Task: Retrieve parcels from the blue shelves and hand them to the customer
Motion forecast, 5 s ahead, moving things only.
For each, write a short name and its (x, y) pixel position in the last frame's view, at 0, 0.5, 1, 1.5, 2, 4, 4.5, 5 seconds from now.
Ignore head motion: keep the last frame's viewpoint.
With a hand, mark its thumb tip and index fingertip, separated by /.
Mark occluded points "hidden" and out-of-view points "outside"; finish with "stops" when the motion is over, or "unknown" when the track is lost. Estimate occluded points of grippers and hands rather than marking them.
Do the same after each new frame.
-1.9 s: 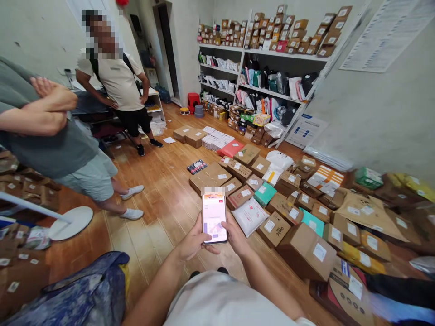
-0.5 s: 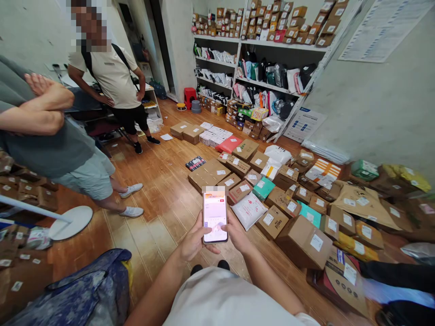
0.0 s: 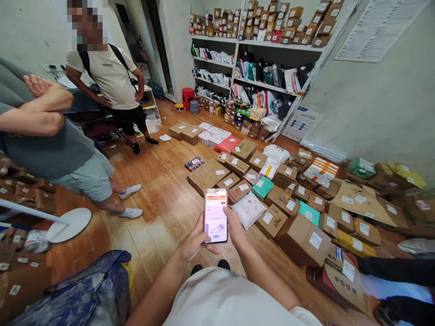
smartphone: (215, 216) (217, 219) (217, 219) (211, 215) (191, 203) hidden hidden outside
left hand: (211, 241)/(208, 207) (211, 241)/(206, 209) (212, 242)/(207, 209) (204, 236)/(202, 206) (183, 222)/(183, 197) (98, 114)/(98, 117) (24, 119)/(28, 124) outside
right hand: (223, 207)/(215, 211) (232, 236)/(232, 208) (220, 241)/(218, 213) (217, 233)/(213, 212) (209, 201)/(202, 189) unknown

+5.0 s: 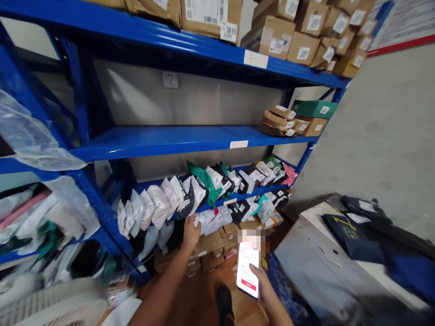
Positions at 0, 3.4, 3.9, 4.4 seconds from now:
smartphone: (249, 266) (230, 195) (222, 191) (206, 184)
white plastic mailer labeled 3005: hidden (212, 202) (203, 200) (183, 193)
right hand: (247, 264)/(237, 257) (231, 196)/(230, 198) (225, 187)/(218, 193) (209, 182)/(203, 189)

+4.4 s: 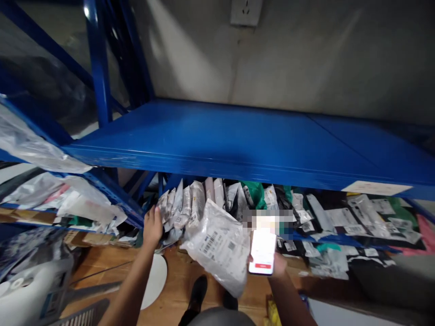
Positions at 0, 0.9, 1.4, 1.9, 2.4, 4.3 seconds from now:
smartphone: (262, 247) (305, 303) outside hidden hidden hidden
white plastic mailer labeled 3005: (217, 245) outside outside hidden hidden hidden
left hand: (166, 210)/(167, 206) outside outside unknown
right hand: (271, 252)/(254, 251) (313, 273)/(282, 298) outside unknown

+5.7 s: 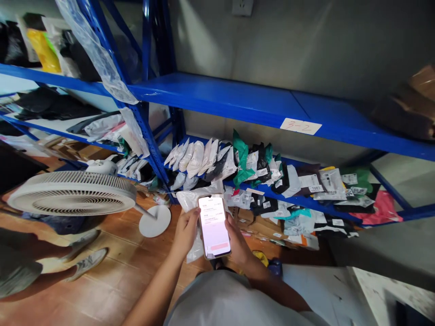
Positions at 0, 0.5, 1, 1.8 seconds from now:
white plastic mailer labeled 3005: (196, 220) (209, 208) (227, 193) (267, 86)

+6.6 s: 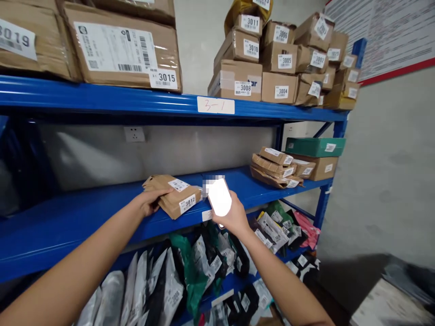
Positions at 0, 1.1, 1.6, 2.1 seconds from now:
smartphone: (219, 196) hidden outside hidden
flat cardboard box labeled 3012: (173, 195) outside hidden hidden
left hand: (174, 190)/(168, 189) outside unknown

